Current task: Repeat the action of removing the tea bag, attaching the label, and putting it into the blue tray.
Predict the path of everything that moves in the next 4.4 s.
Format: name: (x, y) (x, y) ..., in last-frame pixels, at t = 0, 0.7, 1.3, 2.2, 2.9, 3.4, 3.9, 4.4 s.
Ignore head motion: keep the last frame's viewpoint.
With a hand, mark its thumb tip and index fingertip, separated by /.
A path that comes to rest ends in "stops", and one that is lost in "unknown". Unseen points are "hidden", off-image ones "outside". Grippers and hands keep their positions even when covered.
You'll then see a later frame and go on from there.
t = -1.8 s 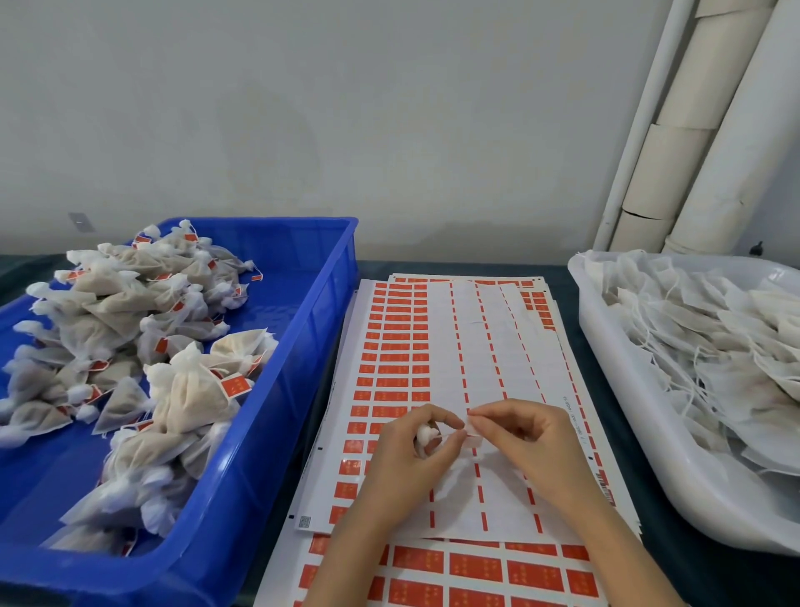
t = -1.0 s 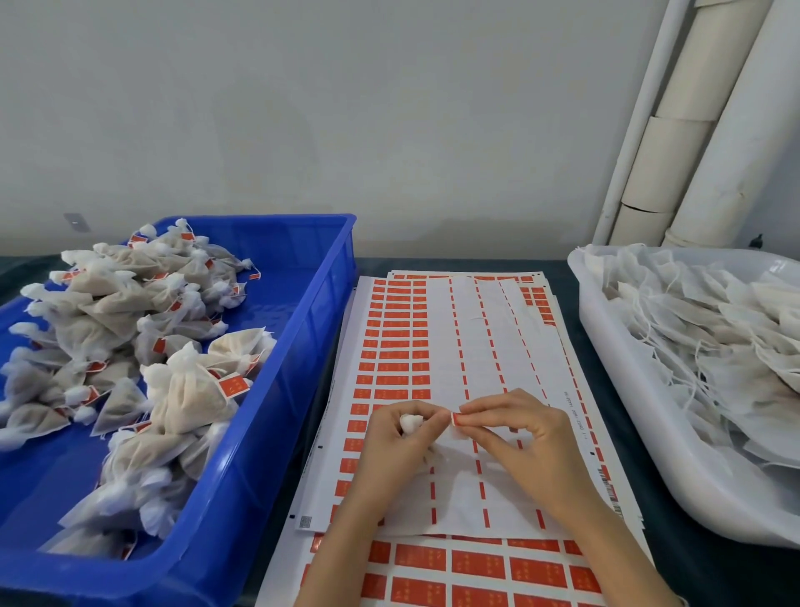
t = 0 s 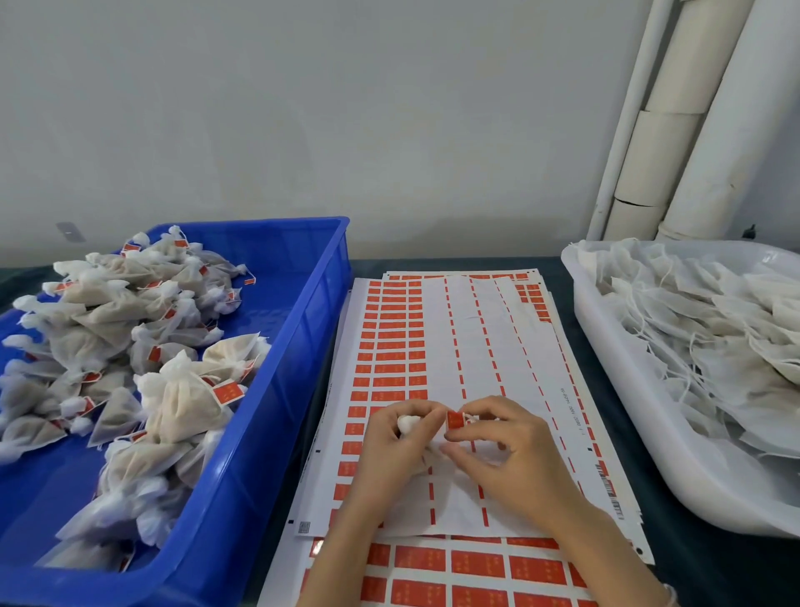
white drawstring tea bag: (415, 436) (426, 440) (423, 436) (444, 417) (173, 438) (137, 467) stops
left hand: (445, 406)/(453, 408) (464, 424)/(461, 416) (451, 419)/(451, 409) (442, 414)/(443, 381) (125, 441)/(134, 414) (353, 396)/(361, 372) (714, 393)/(731, 384) (717, 437)/(717, 419)
right hand: (440, 448)/(440, 431) (463, 429)/(458, 418) (461, 430)/(454, 404) (446, 436)/(440, 402) (99, 433)/(124, 431) (357, 419)/(348, 423) (749, 430)/(742, 418) (731, 458)/(763, 475)

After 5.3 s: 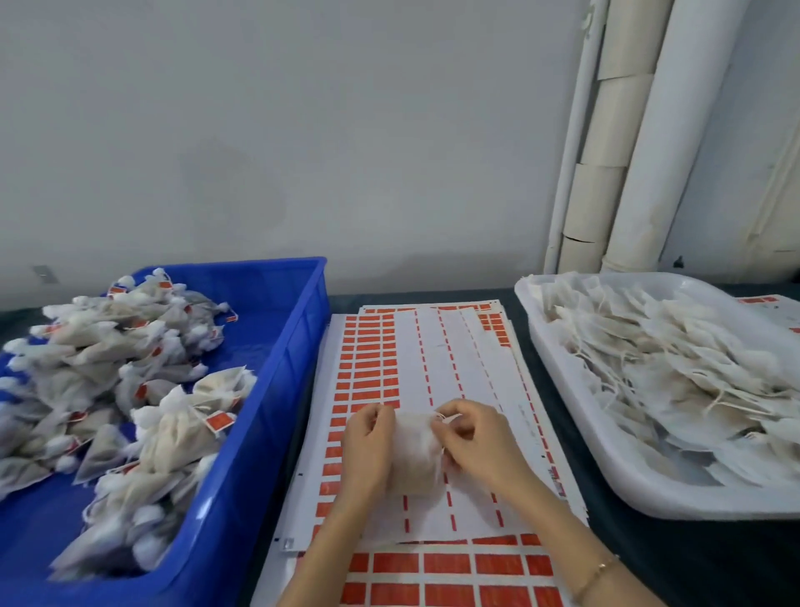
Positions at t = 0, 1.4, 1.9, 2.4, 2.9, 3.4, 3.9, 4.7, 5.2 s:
white drawstring tea bag: (414, 453) (410, 463) (439, 458) (406, 422) (406, 420) (409, 418) (412, 432) (411, 436) (410, 441)
left hand: (390, 405)/(398, 416) (415, 413)/(424, 434) (439, 428)/(456, 444) (408, 402)/(420, 401) (415, 433)/(422, 423) (408, 411)/(423, 398) (411, 417)/(414, 412) (407, 414)/(420, 415) (406, 408)/(418, 411)
right hand: (430, 418)/(429, 415) (443, 412)/(450, 420) (486, 373)/(474, 372) (468, 393)/(469, 400) (415, 437)/(416, 441) (425, 409)/(421, 392) (428, 407)/(427, 397) (423, 428)/(419, 413) (421, 429)/(418, 412)

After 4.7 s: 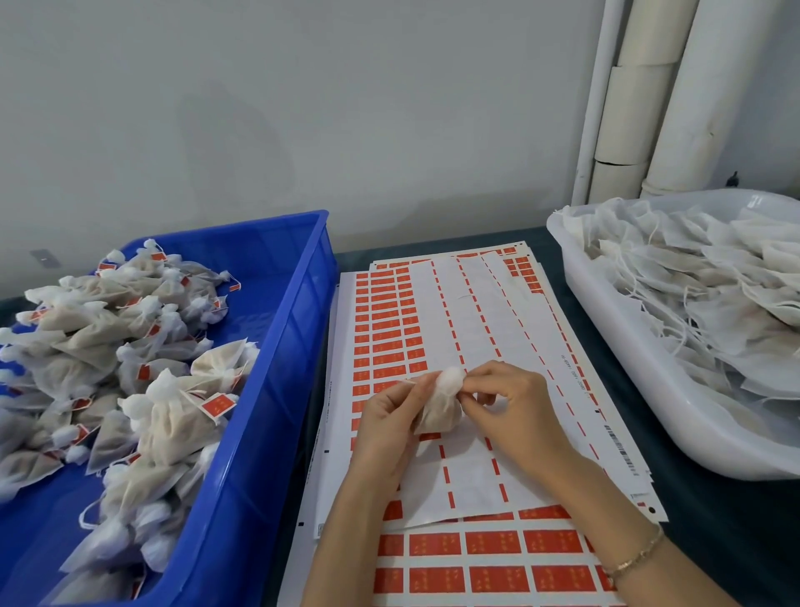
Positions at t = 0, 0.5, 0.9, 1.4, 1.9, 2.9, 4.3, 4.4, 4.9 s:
white drawstring tea bag: (440, 403) (440, 410) (442, 418) (437, 426) (447, 425) (448, 436) (375, 400) (378, 401) (387, 407)
left hand: (434, 380)/(449, 380) (432, 374)/(446, 376) (440, 382)/(457, 381) (455, 395)/(463, 398) (458, 388)/(455, 381) (461, 399)/(462, 398) (437, 440)/(424, 406) (442, 452)/(425, 404) (428, 440)/(425, 410)
right hand: (453, 393)/(447, 376) (452, 395)/(447, 376) (446, 406)/(442, 384) (427, 420)/(436, 393) (448, 399)/(447, 394) (458, 386)/(464, 392) (432, 455)/(431, 376) (431, 454)/(432, 377) (436, 449)/(429, 388)

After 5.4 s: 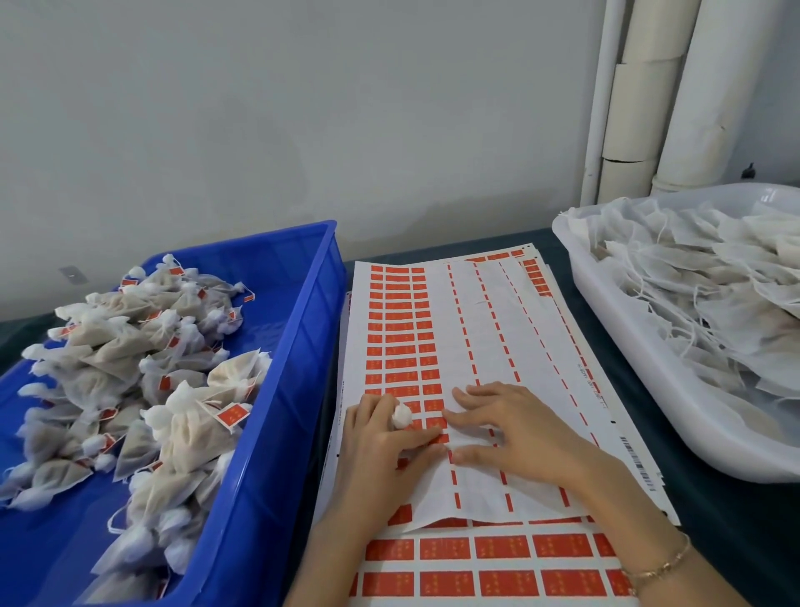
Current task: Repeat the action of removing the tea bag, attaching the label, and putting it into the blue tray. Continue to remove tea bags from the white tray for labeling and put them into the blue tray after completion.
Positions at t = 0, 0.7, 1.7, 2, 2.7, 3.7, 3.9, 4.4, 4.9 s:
white drawstring tea bag: (401, 418) (417, 425) (396, 419) (394, 418) (400, 408) (362, 393) (400, 416) (413, 426) (428, 437)
small red label: (436, 423) (436, 423) (436, 423) (436, 423) (437, 433) (419, 401) (449, 405) (469, 383) (439, 410)
left hand: (443, 445)/(437, 422) (449, 447)/(443, 437) (446, 464)/(433, 422) (450, 454)/(439, 429) (449, 437)/(445, 428) (416, 382)/(413, 384) (444, 401)/(444, 405) unknown
right hand: (444, 451)/(437, 405) (446, 450)/(438, 405) (450, 460)/(440, 414) (449, 453)/(441, 423) (448, 454)/(440, 426) (448, 464)/(441, 424) (443, 421)/(444, 390) (473, 380)/(472, 360) (448, 407)/(438, 433)

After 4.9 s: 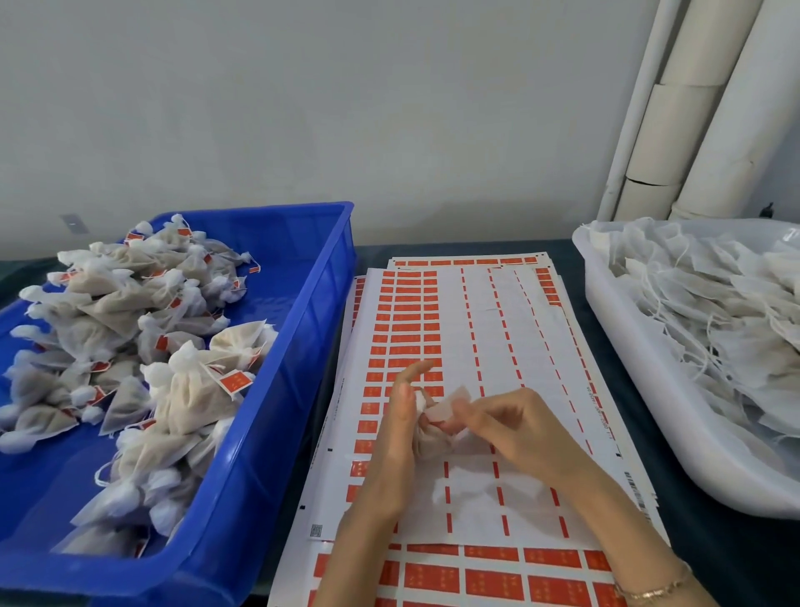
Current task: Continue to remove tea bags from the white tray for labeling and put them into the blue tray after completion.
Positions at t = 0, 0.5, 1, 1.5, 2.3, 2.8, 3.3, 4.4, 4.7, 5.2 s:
small red label: (448, 403) (491, 360) (469, 409) (468, 417) (463, 406) (464, 408) (465, 409) (456, 409) (462, 413) (473, 405)
left hand: (423, 376)/(439, 362) (455, 406)/(460, 406) (470, 413)/(472, 408) (465, 411)/(466, 408) (455, 404)/(458, 407) (458, 405)/(461, 407) (457, 406)/(467, 415) (443, 395)/(452, 405) (455, 404)/(466, 407) (456, 407)/(453, 383)
right hand: (454, 402)/(438, 426) (496, 359)/(478, 386) (469, 404)/(470, 395) (467, 406)/(468, 402) (458, 413)/(461, 383) (464, 402)/(464, 391) (468, 398)/(467, 392) (466, 409)/(459, 395) (457, 407)/(455, 398) (467, 400)/(464, 394)

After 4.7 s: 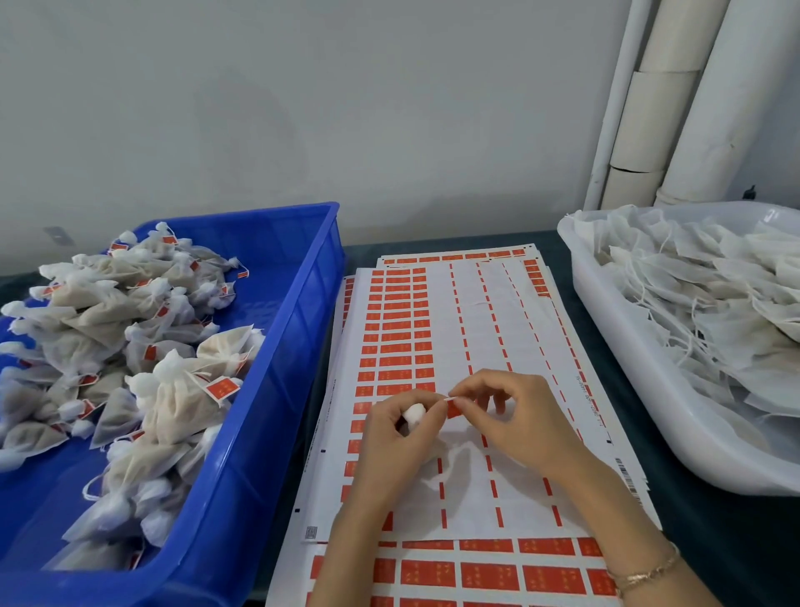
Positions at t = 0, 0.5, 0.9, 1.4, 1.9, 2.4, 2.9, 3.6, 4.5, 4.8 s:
white drawstring tea bag: (421, 429) (428, 423) (436, 413) (405, 388) (170, 468) (149, 493) stops
white drawstring tea bag: hidden hidden hidden hidden hidden hidden hidden (749, 413) (484, 400) (462, 423)
small red label: (452, 408) (464, 400) (471, 383) (394, 343) hidden hidden hidden hidden hidden hidden
left hand: (446, 400)/(456, 402) (447, 403)/(443, 379) (441, 400)/(429, 372) (393, 385)/(391, 364) (124, 459)/(132, 455) (318, 388)/(343, 363) (707, 358)/(737, 356) (719, 369)/(712, 379) (470, 365)/(472, 368) (462, 388)/(454, 372)
right hand: (448, 403)/(446, 394) (458, 395)/(455, 389) (472, 376)/(468, 374) (392, 334)/(384, 320) (136, 438)/(115, 429) (323, 409)/(307, 385) (737, 374)/(727, 365) (720, 417)/(731, 415) (475, 372)/(469, 365) (460, 392)/(449, 375)

